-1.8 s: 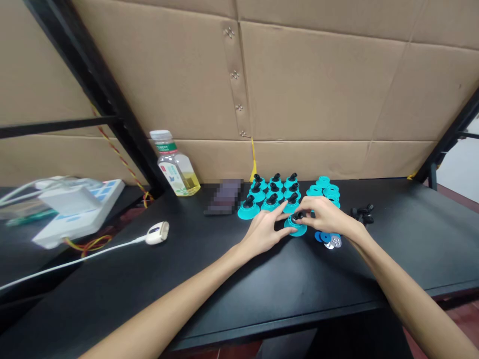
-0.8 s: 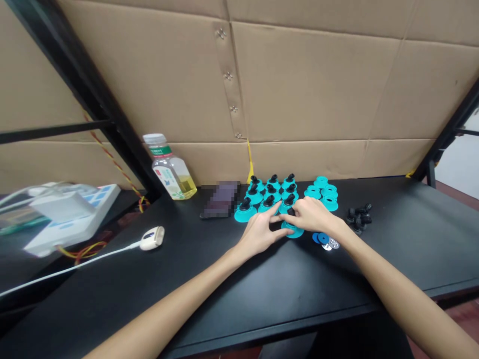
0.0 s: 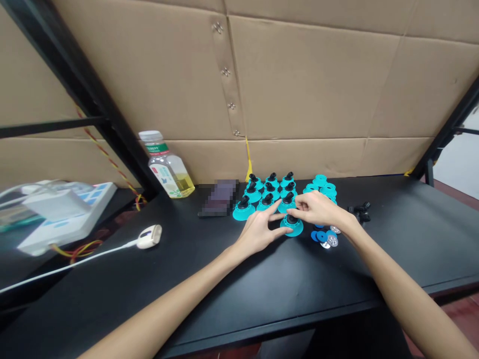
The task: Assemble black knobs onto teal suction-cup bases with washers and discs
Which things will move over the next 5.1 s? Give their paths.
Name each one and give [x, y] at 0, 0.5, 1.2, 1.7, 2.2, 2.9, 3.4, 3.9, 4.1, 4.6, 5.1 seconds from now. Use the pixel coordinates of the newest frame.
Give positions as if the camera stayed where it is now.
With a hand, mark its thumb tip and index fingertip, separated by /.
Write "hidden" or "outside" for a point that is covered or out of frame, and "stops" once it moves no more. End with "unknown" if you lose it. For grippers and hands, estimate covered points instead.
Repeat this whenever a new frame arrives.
right hand: [289, 211]/[304, 215] [296, 218]/[289, 216] [287, 203]/[297, 212] [293, 213]/[299, 217] [287, 209]/[305, 220] [285, 211]/[290, 212] [286, 204]/[299, 216] [290, 214]/[299, 216] [289, 213]/[304, 218] [285, 213]/[300, 223] [285, 215]/[296, 221]

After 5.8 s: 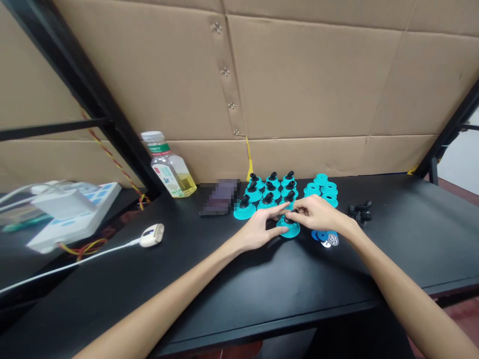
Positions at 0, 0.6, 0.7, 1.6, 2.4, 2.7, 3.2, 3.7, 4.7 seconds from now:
teal suction-cup base: [289, 228] [290, 228] [289, 229] [285, 227] [289, 229] [290, 230] [289, 230] [289, 230] [301, 203]
black knob: [289, 218] [289, 217] [290, 218] [284, 217] [289, 219] [290, 220] [288, 219] [289, 220] [304, 194]
left hand: [290, 228]/[293, 202] [290, 232]/[293, 202] [289, 231]/[292, 204] [292, 230]/[289, 202] [293, 231]/[288, 203] [290, 233]/[292, 201] [291, 232]/[288, 198] [292, 236]/[291, 203] [293, 228]/[285, 193]
right hand: [288, 214]/[300, 222] [289, 216]/[300, 222] [289, 216]/[300, 223] [281, 216]/[295, 224] [288, 214]/[298, 222] [289, 218]/[298, 223] [286, 216]/[297, 226] [285, 216]/[298, 224] [302, 189]/[316, 203]

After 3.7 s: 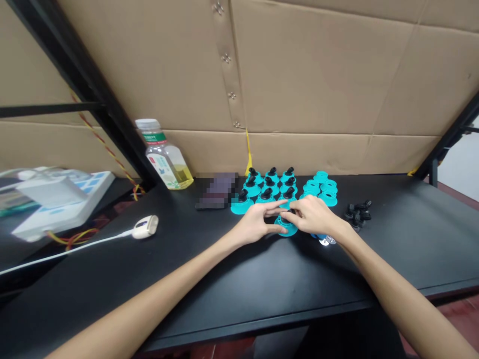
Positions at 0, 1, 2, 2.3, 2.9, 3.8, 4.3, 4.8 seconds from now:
teal suction-cup base: [287, 227] [301, 200] [302, 179] stops
black knob: [287, 216] [304, 191] [303, 172] stops
teal suction-cup base: [311, 187] hidden [310, 187] [311, 186] [290, 217] [287, 222] stops
silver metal disc: hidden hidden hidden hidden hidden [318, 213] [317, 210] [301, 207]
left hand: [290, 233]/[290, 200] [292, 225]/[285, 189] [292, 229]/[294, 209] [292, 228]/[294, 210] [294, 229]/[288, 201] stops
right hand: [283, 213]/[296, 222] [302, 186]/[316, 201] [307, 187]/[312, 182] [311, 186]/[313, 183] [290, 218]/[290, 217] [319, 213]/[321, 215] [321, 210]/[318, 209] [303, 204]/[303, 208]

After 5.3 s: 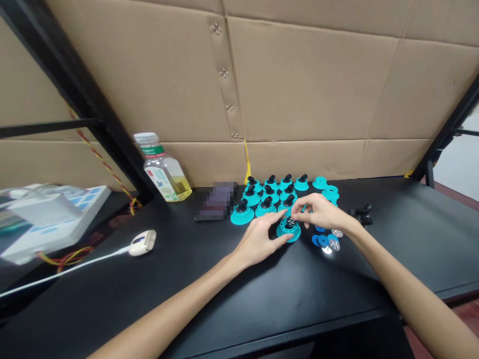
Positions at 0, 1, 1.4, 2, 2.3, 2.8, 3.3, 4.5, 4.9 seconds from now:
blue disc: [320, 228] [320, 228] [320, 228] [320, 228] [320, 227] [314, 218] [291, 219] stops
left hand: [292, 235]/[289, 211] [292, 235]/[288, 201] [291, 234]/[287, 201] [291, 232]/[293, 227] [291, 232]/[293, 228] [291, 232]/[294, 223] [291, 234]/[290, 207] [291, 233]/[295, 224] [291, 232]/[292, 226]
right hand: [293, 217]/[294, 221] [291, 220]/[288, 222] [293, 221]/[288, 226] [325, 216]/[322, 220] [323, 234]/[322, 228] [316, 218]/[319, 224] [294, 216]/[294, 217] [322, 226]/[319, 229] [321, 233]/[320, 228]

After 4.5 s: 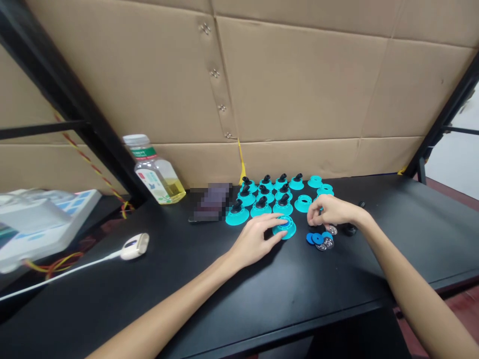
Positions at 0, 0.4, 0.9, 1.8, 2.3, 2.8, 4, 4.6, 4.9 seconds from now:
small dark washer: hidden [313, 227] [314, 226] [306, 214] [283, 215] [284, 219] stops
left hand: [286, 232]/[289, 223] [286, 232]/[287, 225] [287, 232]/[289, 224] [286, 233]/[285, 209] [285, 231]/[282, 207] [285, 231]/[284, 218] [285, 233]/[286, 226] stops
right hand: [317, 224]/[314, 227] [315, 231]/[315, 226] [319, 229]/[317, 227] [306, 216]/[310, 216] [283, 210]/[282, 215] [286, 215]/[284, 220] [292, 218]/[283, 214] [292, 218]/[287, 218] [292, 219]/[287, 218]

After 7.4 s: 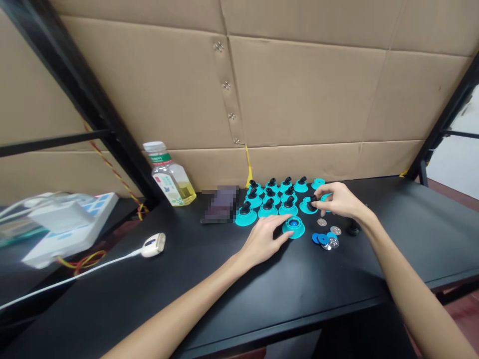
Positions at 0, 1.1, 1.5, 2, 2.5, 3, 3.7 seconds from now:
black knob: [312, 206] [303, 201] [301, 204] [294, 215] stops
left hand: [293, 231]/[293, 216] [297, 232]/[300, 224] [296, 231]/[298, 218] [295, 230]/[293, 209] [296, 233]/[296, 206] [296, 232]/[296, 208] [297, 236]/[293, 209]
right hand: [315, 204]/[316, 202] [304, 204]/[302, 201] [302, 207]/[301, 204] [296, 218]/[292, 215] [297, 218]/[293, 214] [301, 218]/[290, 214] [295, 221]/[298, 217]

